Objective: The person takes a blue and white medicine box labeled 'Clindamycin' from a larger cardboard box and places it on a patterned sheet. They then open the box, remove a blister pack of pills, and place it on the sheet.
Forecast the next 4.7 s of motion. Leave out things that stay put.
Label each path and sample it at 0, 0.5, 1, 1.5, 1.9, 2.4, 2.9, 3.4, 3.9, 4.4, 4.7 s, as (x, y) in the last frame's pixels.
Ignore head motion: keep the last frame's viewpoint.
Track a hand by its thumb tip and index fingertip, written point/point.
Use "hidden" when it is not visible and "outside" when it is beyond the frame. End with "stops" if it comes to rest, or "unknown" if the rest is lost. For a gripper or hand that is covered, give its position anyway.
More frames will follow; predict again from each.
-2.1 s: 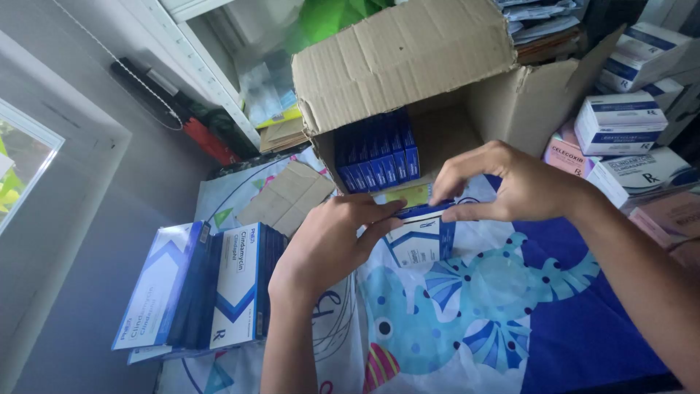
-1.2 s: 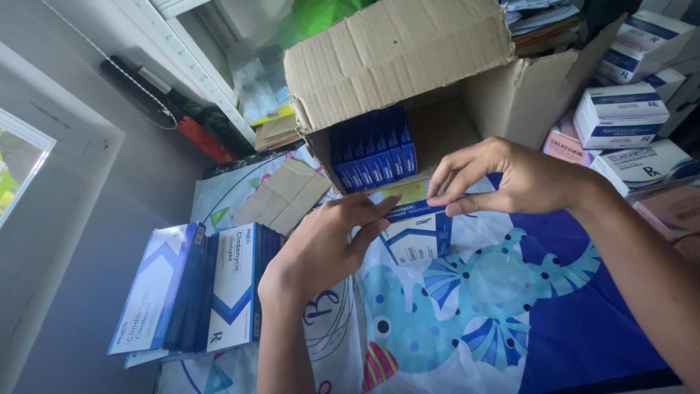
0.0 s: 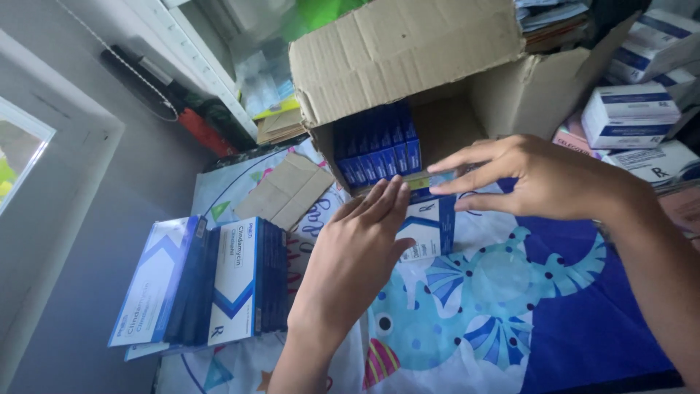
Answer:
blue and white Clindamycin box: (424, 225) (427, 226) (427, 222) (400, 150) (417, 140) (433, 152) (429, 154) (412, 170) (424, 163) (444, 169) (441, 162)
left hand: (413, 245)/(404, 185) (413, 245)/(407, 196) (422, 226)/(407, 197) (384, 161)/(364, 144) (393, 168)/(382, 146) (425, 204)/(416, 171) (422, 209)/(414, 183) (390, 223)/(362, 191) (395, 229)/(350, 187) (401, 223)/(382, 202) (407, 225)/(386, 212)
right hand: (462, 214)/(436, 197) (450, 227)/(436, 204) (450, 215)/(433, 180) (444, 167)/(465, 109) (446, 145)/(461, 103) (445, 147)/(456, 118) (445, 150)/(455, 119) (454, 145)/(451, 119) (469, 122)/(475, 107) (512, 94)/(482, 105) (500, 105)/(474, 109)

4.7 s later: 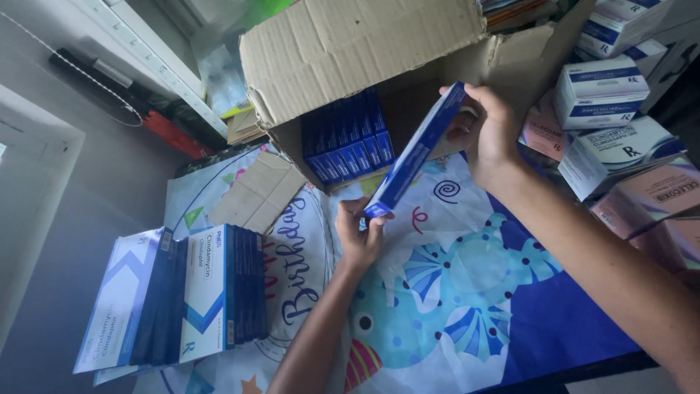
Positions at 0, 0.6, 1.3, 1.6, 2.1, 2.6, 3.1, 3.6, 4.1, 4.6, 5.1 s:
blue and white Clindamycin box: (416, 151) (392, 167) (400, 225) (418, 216) (411, 186) (401, 179) (412, 166) (417, 155) (405, 138) (395, 132) (386, 119)
left hand: (385, 219)/(364, 207) (334, 209)/(351, 196) (352, 199)/(370, 198) (388, 196)/(388, 176) (436, 248)/(385, 183) (404, 227)/(370, 190) (410, 224)/(383, 189) (411, 211)/(396, 190) (403, 196)/(388, 173) (391, 191)/(390, 180) (405, 202)/(394, 163)
right hand: (473, 88)/(447, 93) (451, 124)/(449, 129) (429, 245)/(399, 216) (425, 246)/(406, 212) (405, 229)/(400, 187) (400, 191)/(392, 165) (423, 116)/(422, 142) (439, 117)/(424, 108) (423, 136)/(423, 108) (406, 151)/(407, 110) (404, 154)/(397, 126)

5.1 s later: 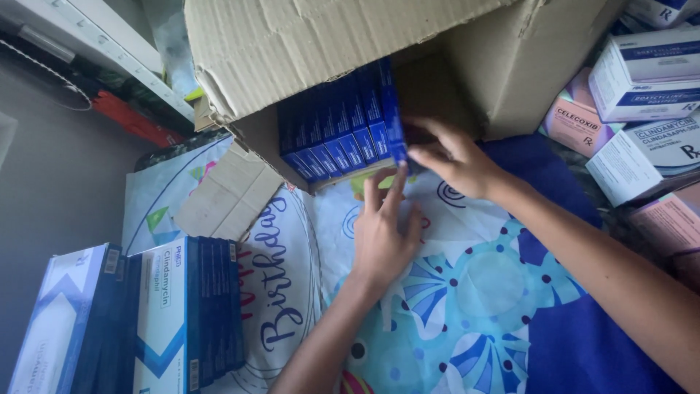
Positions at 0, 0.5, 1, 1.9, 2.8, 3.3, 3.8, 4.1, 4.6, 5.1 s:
left hand: (414, 209)/(403, 164) (421, 211)/(399, 159) (422, 220)/(405, 164) (438, 210)/(409, 161) stops
right hand: (413, 153)/(404, 119) (407, 159)/(402, 119) (407, 160)/(402, 120) (412, 155)/(397, 131) (411, 155)/(398, 135) (413, 150)/(403, 136) (416, 150)/(408, 137) (408, 163)/(406, 147) (406, 165)/(403, 147) (408, 159)/(406, 144)

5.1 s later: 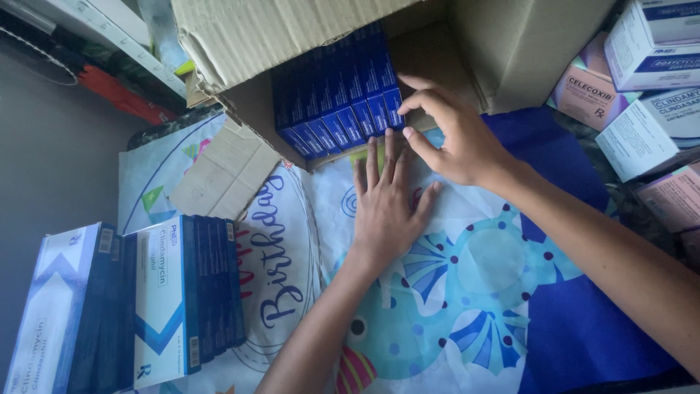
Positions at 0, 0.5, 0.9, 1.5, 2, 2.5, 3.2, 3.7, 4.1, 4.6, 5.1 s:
blue and white Clindamycin box: (161, 301) (161, 301) (161, 301) (161, 301) (161, 301) (161, 301) (161, 301) (124, 296) (123, 301) (111, 310) (203, 289)
left hand: (438, 186)/(404, 136) (438, 185)/(403, 137) (435, 185)/(399, 142) (400, 188)/(383, 163) (307, 285)/(302, 268) (231, 359)/(186, 338) (246, 337)/(156, 337) (244, 329)/(160, 338) (249, 324)/(161, 341) (250, 331)/(151, 350) (328, 338)/(241, 331)
right hand: (408, 132)/(406, 116) (410, 131)/(409, 113) (413, 125)/(421, 118) (379, 152)/(388, 151) (344, 192)/(356, 184) (265, 222)/(283, 214) (203, 204)/(198, 174) (172, 213)/(178, 191) (162, 212)/(181, 197) (164, 217)/(180, 204) (242, 195)/(246, 187)

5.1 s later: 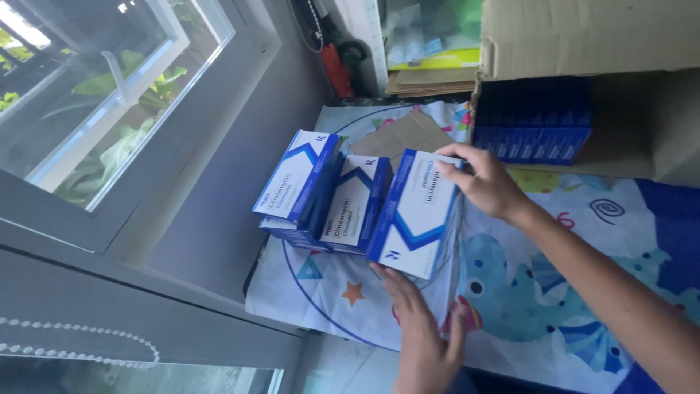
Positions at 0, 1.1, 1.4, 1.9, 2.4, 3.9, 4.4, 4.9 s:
blue and white Clindamycin box: (418, 213) (529, 243) (539, 251) (545, 258) (551, 261) (614, 256) (630, 246) (622, 239)
left hand: (460, 309)/(390, 269) outside/(556, 318) outside/(554, 321) outside/(526, 320) (605, 385)/(517, 300) (535, 283)/(550, 209) (540, 264)/(544, 201) (507, 213)/(507, 223)
right hand: (437, 166)/(434, 163) (490, 180)/(476, 186) (488, 192)/(474, 194) (481, 222)/(473, 224) (488, 227)/(475, 220) (607, 305)/(628, 240) (623, 292)/(647, 233) (625, 284)/(656, 241)

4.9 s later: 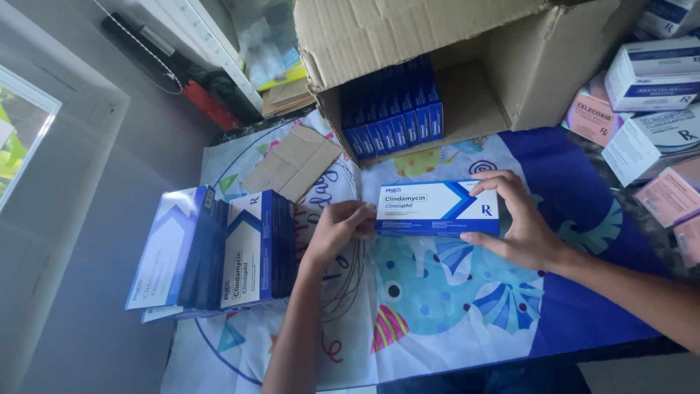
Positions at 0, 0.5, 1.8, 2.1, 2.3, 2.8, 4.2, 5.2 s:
blue and white Clindamycin box: (437, 208) (433, 214) (441, 221) stops
left hand: (368, 206)/(376, 213) (365, 204)/(375, 219) (372, 209)/(384, 230) (374, 209)/(385, 230) (377, 209)/(384, 234) (391, 233)/(389, 236) (394, 236)/(384, 236) (394, 238)/(377, 237)
right hand: (467, 240)/(476, 195) (465, 248)/(463, 209) (459, 254)/(460, 208) (460, 253)/(461, 208) (462, 256)/(460, 209) (461, 258)/(457, 207) stops

